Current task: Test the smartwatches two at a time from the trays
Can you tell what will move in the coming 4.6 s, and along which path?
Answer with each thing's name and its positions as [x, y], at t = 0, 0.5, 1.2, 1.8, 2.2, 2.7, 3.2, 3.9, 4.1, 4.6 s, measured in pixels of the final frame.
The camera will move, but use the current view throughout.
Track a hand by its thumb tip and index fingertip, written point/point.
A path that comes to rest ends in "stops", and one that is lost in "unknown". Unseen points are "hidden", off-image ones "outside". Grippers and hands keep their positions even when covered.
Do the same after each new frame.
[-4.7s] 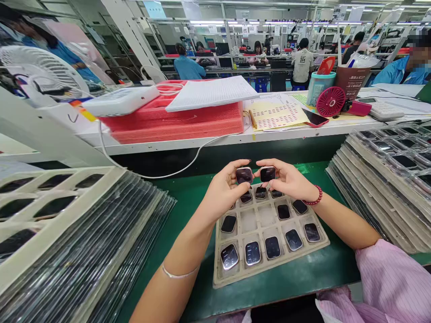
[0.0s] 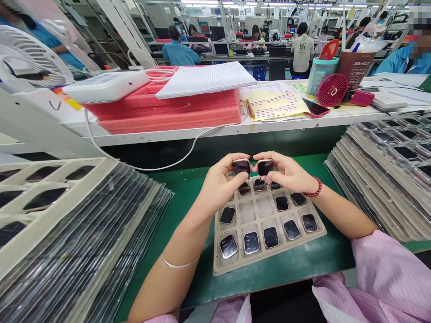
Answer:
square smartwatch: [241, 167] [241, 167] [226, 151] [242, 161] [247, 168] [247, 169] [244, 166] [248, 199] [247, 212] [247, 212]
square smartwatch: [265, 167] [266, 166] [275, 148] [266, 160] [264, 166] [262, 168] [263, 164] [265, 195] [266, 208] [266, 208]
square smartwatch: [281, 204] [281, 204] [281, 204] [281, 204] [281, 204] [281, 204] [281, 204] [281, 204] [281, 201] [279, 192]
square smartwatch: [298, 198] [298, 198] [298, 198] [298, 198] [298, 198] [298, 198] [298, 198] [295, 193] [295, 191] [293, 187]
left hand: [250, 174]/[250, 158] [250, 175]/[250, 159] [214, 140]/[241, 152] [245, 164]/[243, 145] [250, 170]/[248, 151] [252, 173]/[251, 158] [249, 171]/[250, 157] [253, 196]/[253, 197] [253, 206]/[253, 199] [283, 193]/[282, 188]
right hand: [267, 177]/[254, 160] [270, 177]/[254, 160] [281, 139]/[260, 155] [269, 163]/[257, 151] [265, 169]/[255, 156] [262, 173]/[254, 160] [264, 170]/[255, 155] [262, 193]/[262, 194] [270, 196]/[269, 196] [288, 191]/[289, 187]

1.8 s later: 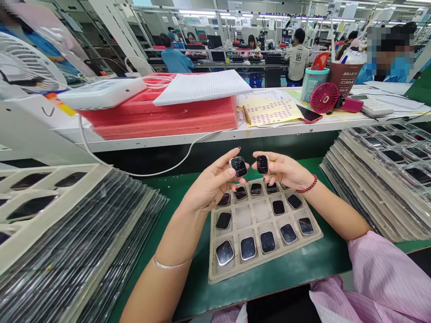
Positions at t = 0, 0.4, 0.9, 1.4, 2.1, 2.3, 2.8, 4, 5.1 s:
square smartwatch: [238, 166] [243, 173] [243, 173] [240, 171] [244, 204] [243, 217] stops
square smartwatch: [262, 164] [260, 170] [258, 172] [259, 168] [261, 199] [263, 212] stops
square smartwatch: [278, 207] [278, 207] [278, 207] [278, 207] [278, 207] [277, 204] [275, 196] [242, 181] [240, 181]
square smartwatch: [294, 201] [294, 201] [294, 201] [294, 201] [292, 196] [291, 194] [289, 191] [266, 172] [263, 176]
left hand: [241, 168]/[240, 150] [246, 175]/[245, 156] [248, 177]/[247, 162] [245, 176]/[246, 161] [250, 200]/[249, 201] [250, 210]/[250, 204] [279, 197]/[279, 191] [247, 174]/[248, 172] [249, 182]/[249, 175]
right hand: [265, 167]/[253, 155] [261, 173]/[251, 161] [258, 177]/[251, 164] [260, 174]/[251, 159] [258, 197]/[258, 198] [267, 200]/[265, 200] [284, 195]/[285, 191] [261, 168]/[255, 168] [258, 180]/[253, 172]

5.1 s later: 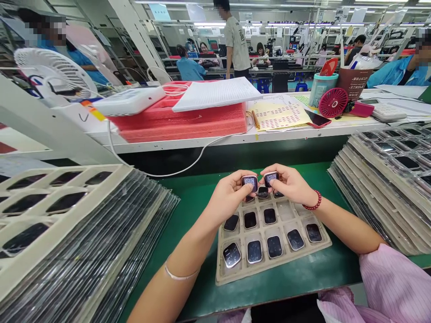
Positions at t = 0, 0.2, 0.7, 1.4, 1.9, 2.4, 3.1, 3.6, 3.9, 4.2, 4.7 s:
left hand: [258, 185]/[258, 178] [258, 185]/[258, 178] [257, 188]/[255, 172] [257, 186]/[253, 170] [258, 183]/[256, 169] [256, 186]/[255, 167] [257, 182]/[258, 177] [257, 183]/[258, 178] [258, 185]/[257, 174] [257, 184]/[255, 174] [257, 188]/[255, 170]

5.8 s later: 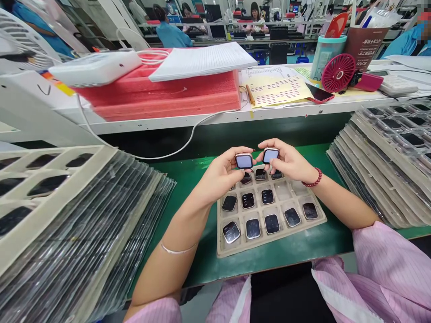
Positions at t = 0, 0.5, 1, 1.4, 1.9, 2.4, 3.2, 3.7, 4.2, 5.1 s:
left hand: [249, 174]/[253, 153] [253, 167]/[250, 148] [254, 166]/[250, 153] [254, 165]/[251, 156] [247, 156]/[254, 154] [253, 167]/[254, 149] [251, 159]/[253, 160] [254, 171]/[253, 155] [252, 170]/[252, 154] [252, 166]/[251, 155]
right hand: [270, 164]/[259, 149] [267, 165]/[257, 152] [266, 166]/[256, 154] [267, 167]/[255, 156] [263, 160]/[263, 162] [264, 166]/[259, 154] [265, 163]/[264, 165] [268, 168]/[258, 156] [269, 170]/[255, 158] [269, 167]/[253, 154]

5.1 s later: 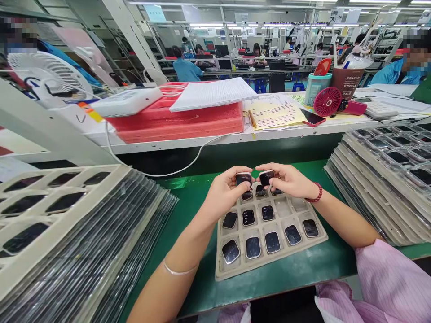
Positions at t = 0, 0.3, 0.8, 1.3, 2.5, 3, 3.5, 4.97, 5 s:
square smartwatch: [243, 179] [244, 178] [230, 162] [245, 171] [249, 178] [257, 182] [281, 201] [286, 213] [286, 213]
square smartwatch: [267, 178] [267, 176] [272, 162] [263, 172] [265, 175] [272, 178] [298, 196] hidden hidden
square smartwatch: [230, 251] [230, 251] [230, 251] [230, 251] [230, 251] [230, 251] [230, 251] [262, 203] [262, 204]
square smartwatch: [253, 247] [253, 247] [253, 247] [253, 247] [253, 247] [253, 247] [253, 247] [281, 198] [281, 199]
left hand: [254, 183]/[253, 173] [253, 186]/[251, 168] [223, 156]/[245, 164] [248, 173]/[248, 160] [252, 179]/[252, 168] [259, 183]/[260, 172] [287, 201]/[285, 193] [265, 204]/[262, 187] [265, 205]/[262, 187]
right hand: [269, 184]/[254, 172] [268, 186]/[256, 167] [276, 155]/[257, 170] [265, 174]/[257, 161] [269, 179]/[257, 167] [275, 183]/[265, 169] [296, 198]/[291, 188] [282, 201]/[276, 192] [282, 202]/[275, 193]

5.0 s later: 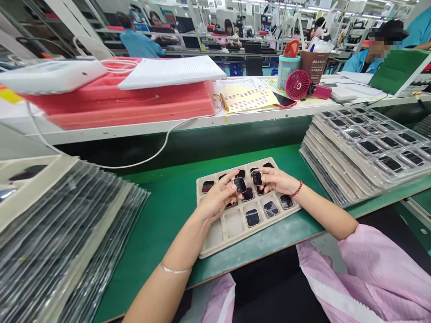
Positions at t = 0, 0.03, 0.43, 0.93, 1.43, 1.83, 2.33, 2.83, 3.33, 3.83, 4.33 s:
left hand: [241, 184]/[240, 171] [241, 185]/[239, 171] [239, 184]/[238, 172] [237, 187]/[238, 178] [240, 188]/[239, 181] [242, 189]/[240, 182] [242, 188]/[241, 182] [242, 191]/[239, 180] [241, 191]/[239, 183] [242, 189]/[238, 173] [242, 195]/[242, 178]
right hand: [258, 180]/[253, 174] [258, 181]/[252, 175] [251, 180]/[245, 174] [254, 184]/[248, 178] [253, 187]/[247, 181] [252, 187]/[246, 183] [251, 188]/[246, 184] [254, 189]/[243, 181] [255, 191]/[243, 182] [254, 188]/[245, 176] [258, 190]/[246, 178]

